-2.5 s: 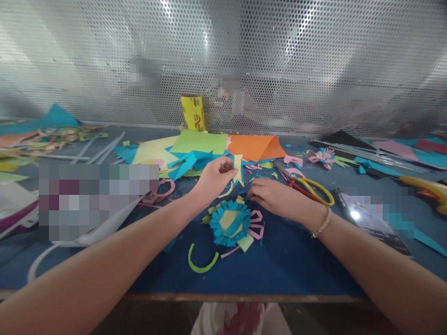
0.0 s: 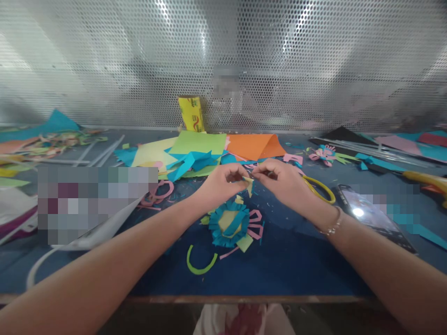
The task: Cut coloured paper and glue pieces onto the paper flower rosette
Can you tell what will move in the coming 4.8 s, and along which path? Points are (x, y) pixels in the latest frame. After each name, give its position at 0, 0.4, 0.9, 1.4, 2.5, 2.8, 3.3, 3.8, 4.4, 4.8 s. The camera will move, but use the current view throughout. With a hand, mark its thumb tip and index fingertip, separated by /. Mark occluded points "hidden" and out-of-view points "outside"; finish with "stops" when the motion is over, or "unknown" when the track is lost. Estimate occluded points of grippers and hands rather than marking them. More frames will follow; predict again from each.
yellow and blue paper ribbon strip: (249, 184) (251, 183) (250, 182) (238, 175) (246, 170) (247, 169) stops
left hand: (250, 186)/(250, 184) (245, 186)/(251, 184) (249, 182)/(250, 182) (238, 176)/(236, 176) (251, 173)/(247, 173) stops
right hand: (256, 175)/(253, 178) (255, 176)/(252, 180) (255, 171)/(253, 175) (263, 166)/(262, 171) (250, 183)/(248, 184) stops

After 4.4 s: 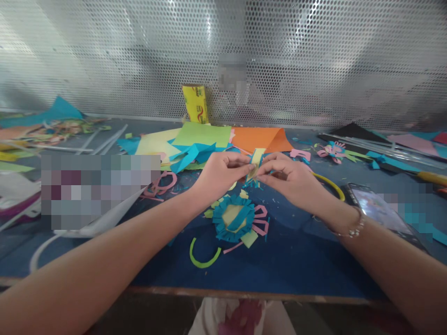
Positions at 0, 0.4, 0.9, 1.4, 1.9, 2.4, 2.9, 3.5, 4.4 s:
right hand: (259, 177)/(256, 180) (260, 176)/(257, 180) (263, 172)/(261, 173) (261, 176)/(258, 180) (260, 178)/(256, 182) (259, 179)/(256, 181) (261, 179)/(256, 179) (255, 176)/(257, 172) (251, 183)/(252, 172)

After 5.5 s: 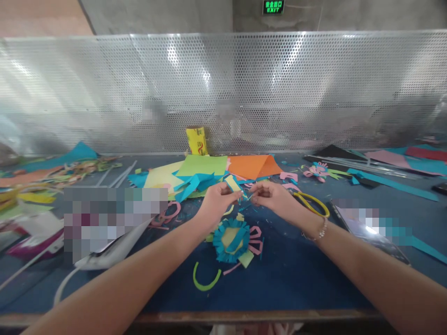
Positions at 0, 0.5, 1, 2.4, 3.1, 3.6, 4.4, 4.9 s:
yellow and blue paper ribbon strip: (235, 186) (236, 188) (239, 189) (223, 173) (217, 172) (221, 172) stops
red and yellow handled scissors: (303, 201) (303, 201) (303, 201) (292, 202) (291, 184) (263, 205) (258, 202) (257, 201)
left hand: (244, 193)/(240, 193) (247, 193)/(243, 194) (246, 195)/(245, 197) (235, 183)/(226, 183) (231, 178)/(225, 180) (234, 178)/(227, 183) stops
right hand: (252, 201)/(251, 195) (253, 199)/(251, 203) (259, 194)/(258, 198) (294, 204)/(296, 203) (284, 184)/(283, 179) (251, 207)/(252, 202) (249, 206)/(251, 208) (249, 204)/(255, 209)

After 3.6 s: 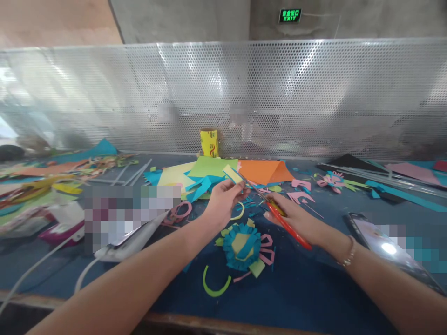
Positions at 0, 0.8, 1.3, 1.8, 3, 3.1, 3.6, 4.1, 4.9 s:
yellow and blue paper ribbon strip: (235, 176) (236, 177) (235, 178) (239, 179) (242, 181) (242, 181) (242, 181) (245, 184) (247, 184)
red and yellow handled scissors: (278, 213) (273, 209) (271, 208) (273, 208) (274, 208) (274, 209) (273, 207) (275, 208) (274, 205)
left hand: (248, 183)/(241, 188) (250, 185)/(242, 190) (248, 185)/(242, 188) (250, 187)/(246, 190) (252, 186)/(248, 197) (252, 186)/(248, 196) (251, 185)/(248, 195) (256, 189)/(251, 198) (258, 193)/(254, 200)
right hand: (264, 214)/(265, 209) (262, 212)/(263, 215) (262, 211)/(267, 216) (263, 208)/(267, 217) (263, 208)/(270, 218) (263, 209)/(269, 218) (261, 208)/(273, 219) (264, 207)/(265, 217) (264, 204)/(267, 213)

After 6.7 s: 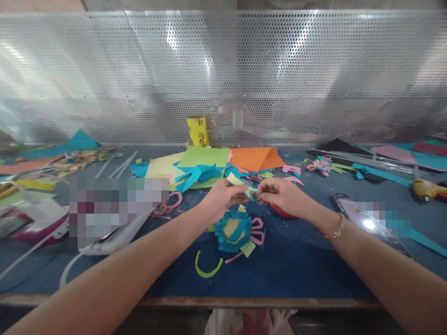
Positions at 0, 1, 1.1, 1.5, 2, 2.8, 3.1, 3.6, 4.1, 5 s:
yellow and blue paper ribbon strip: (239, 182) (244, 181) (246, 182) (246, 182) (249, 188) (252, 191) (257, 187) (272, 176) (276, 173) (263, 183)
blue paper flower rosette: (233, 230) (233, 230) (233, 230) (233, 230) (233, 230) (233, 230) (233, 230) (227, 244) (245, 211) (239, 171)
left hand: (253, 187)/(252, 187) (249, 181)/(239, 190) (252, 184)/(240, 193) (252, 186)/(242, 193) (254, 191)/(239, 197) (256, 194)/(246, 200) (255, 201)/(251, 203) (236, 233)/(245, 220) (247, 192)/(248, 192) (232, 169)/(230, 159)
right hand: (258, 197)/(257, 197) (267, 191)/(259, 192) (266, 189)/(259, 190) (261, 194)/(265, 204) (258, 197)/(255, 197) (263, 185)/(253, 180) (261, 184)/(259, 186) (275, 178)/(273, 178) (279, 176)/(278, 177) (266, 186)/(260, 181)

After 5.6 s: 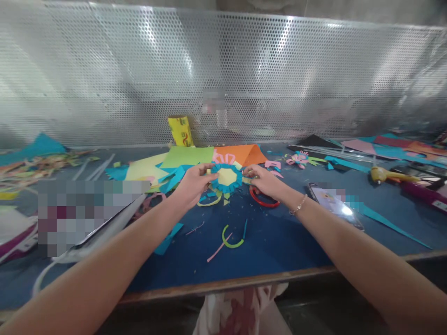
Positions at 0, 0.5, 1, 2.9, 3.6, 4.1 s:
yellow and blue paper ribbon strip: (247, 180) (242, 177) (247, 183) (238, 184) (258, 192) hidden
right hand: (246, 180)/(242, 176) (237, 185)/(243, 188) (245, 180)/(248, 187) (234, 184)/(237, 187) (269, 172)/(273, 175) (245, 195)/(250, 187)

